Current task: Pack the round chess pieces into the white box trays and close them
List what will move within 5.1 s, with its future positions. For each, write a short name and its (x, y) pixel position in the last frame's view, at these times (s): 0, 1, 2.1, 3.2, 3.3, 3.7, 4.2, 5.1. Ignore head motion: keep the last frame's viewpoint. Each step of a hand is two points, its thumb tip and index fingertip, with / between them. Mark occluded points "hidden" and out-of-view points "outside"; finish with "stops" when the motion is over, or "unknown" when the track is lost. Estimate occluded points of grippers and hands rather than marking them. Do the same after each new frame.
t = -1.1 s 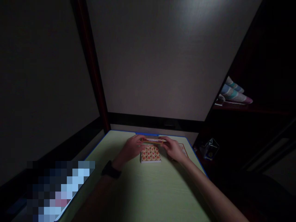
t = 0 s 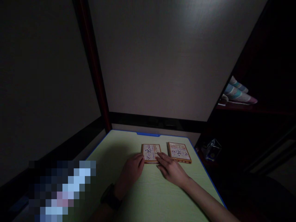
orange-edged printed chess box lid: (151, 152) (149, 155) (153, 148) (152, 158) (152, 158) (152, 158) (153, 156) (154, 155)
orange-edged printed chess box lid: (179, 152) (179, 152) (179, 155) (150, 150) (152, 149) (153, 147) (153, 145) (155, 145)
left hand: (143, 159)/(146, 156) (138, 153)/(138, 155) (149, 159)/(149, 153) (146, 148)/(147, 149) (147, 144)/(148, 147) (147, 145)/(148, 147) (149, 155)/(150, 145) (148, 154)/(150, 145)
right hand: (159, 165)/(155, 157) (154, 151)/(155, 151) (176, 155)/(177, 148) (158, 153)/(155, 154) (159, 152)/(159, 153) (159, 149)/(162, 147) (159, 156)/(159, 146) (160, 156)/(159, 146)

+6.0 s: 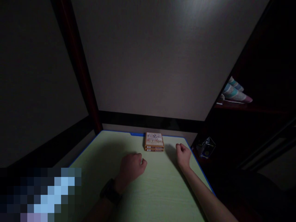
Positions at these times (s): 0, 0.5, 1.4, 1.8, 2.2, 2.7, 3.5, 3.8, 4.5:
orange-edged printed chess box lid: (154, 140) (154, 140) (154, 140) (154, 140) (153, 140) (155, 142) (152, 169) (151, 170) (148, 161)
left hand: (140, 160)/(140, 163) (156, 198)/(155, 200) (157, 191)/(156, 194) (156, 191)/(156, 194) (157, 190)/(156, 193) (156, 187)/(155, 192) (140, 155)/(141, 161) (140, 155)/(140, 160) (143, 149)/(143, 152)
right hand: (176, 145)/(174, 150) (158, 189)/(161, 191) (159, 182)/(160, 185) (161, 161)/(167, 171) (159, 139)/(161, 148) (161, 144)/(160, 148) (156, 169)/(160, 175) (154, 173)/(159, 179) (154, 162)/(159, 163)

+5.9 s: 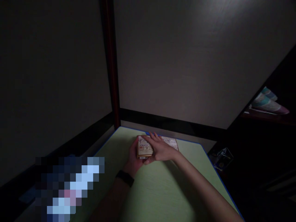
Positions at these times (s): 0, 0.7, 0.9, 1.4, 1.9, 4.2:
orange-edged printed chess box lid: (146, 147) (162, 135) (184, 146) (189, 158) (195, 159) (195, 159)
white box tray: (143, 158) (147, 146) (143, 144) (137, 142) (133, 142) (135, 135)
bunch of round wooden chess pieces: hidden (146, 143) (143, 142) (136, 140) (133, 140) hidden
left hand: (140, 137)/(148, 136) (138, 137)/(148, 135) (134, 136)/(145, 135) (128, 135)/(138, 132) (124, 135)/(135, 131) (135, 135)/(132, 132)
right hand: (144, 167)/(142, 137) (162, 151)/(159, 126) (181, 158)/(182, 138) (189, 174)/(186, 151) (154, 156)/(153, 137) (140, 135)/(138, 132)

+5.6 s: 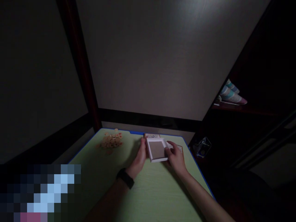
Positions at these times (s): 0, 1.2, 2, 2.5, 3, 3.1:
orange-edged printed chess box lid: (153, 136) (145, 148) (147, 141) (180, 165) stops
white box tray: hidden hidden (145, 153) (142, 147) stops
white box tray: (157, 150) (175, 141) stops
left hand: (142, 138)/(152, 138) (142, 152)/(140, 142) (133, 144)/(134, 139) (133, 149)/(135, 143) (144, 157)/(135, 143) (143, 158)/(134, 143)
right hand: (166, 147)/(166, 143) (152, 146)/(152, 144) (154, 142)/(157, 137) (190, 167)/(189, 163) (153, 145)/(153, 142) (150, 141)/(150, 141)

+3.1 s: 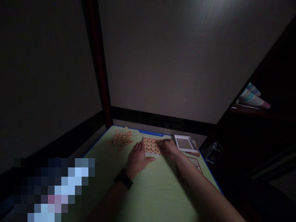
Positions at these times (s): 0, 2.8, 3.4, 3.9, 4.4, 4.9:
white box tray: (152, 147) (141, 137) (146, 140) (144, 137) (130, 131) (133, 129)
bunch of round wooden chess pieces: (152, 146) (134, 133) (142, 140) (141, 138) (134, 143) (127, 148)
left hand: (152, 158)/(143, 142) (136, 137)/(139, 133) (139, 138)/(139, 136) (140, 160)/(138, 160) (126, 142)/(128, 140) (125, 142)/(127, 141)

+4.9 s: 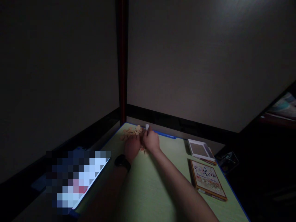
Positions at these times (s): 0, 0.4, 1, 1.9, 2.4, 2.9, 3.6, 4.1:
orange-edged printed chess box lid: (207, 179) (207, 179) (207, 179) (211, 180) (214, 178) (202, 147) (204, 149) (204, 149)
white box tray: (147, 128) (161, 138) (160, 139) (170, 146) (170, 146) (170, 148) (170, 169) (173, 173)
bunch of round wooden chess pieces: (142, 147) (150, 138) stops
left hand: (138, 140)/(139, 139) (139, 139)/(139, 139) (154, 143)/(157, 141) (147, 140)/(145, 143) (155, 156)/(153, 158) (168, 160)/(171, 159) (148, 145)/(146, 146) (146, 149)/(144, 147)
right hand: (146, 132)/(146, 129) (165, 133)/(163, 128) (166, 137)/(164, 130) (185, 170)/(183, 162) (204, 183)/(204, 169) (190, 146)/(194, 142) (170, 155)/(166, 156) (167, 156)/(165, 160)

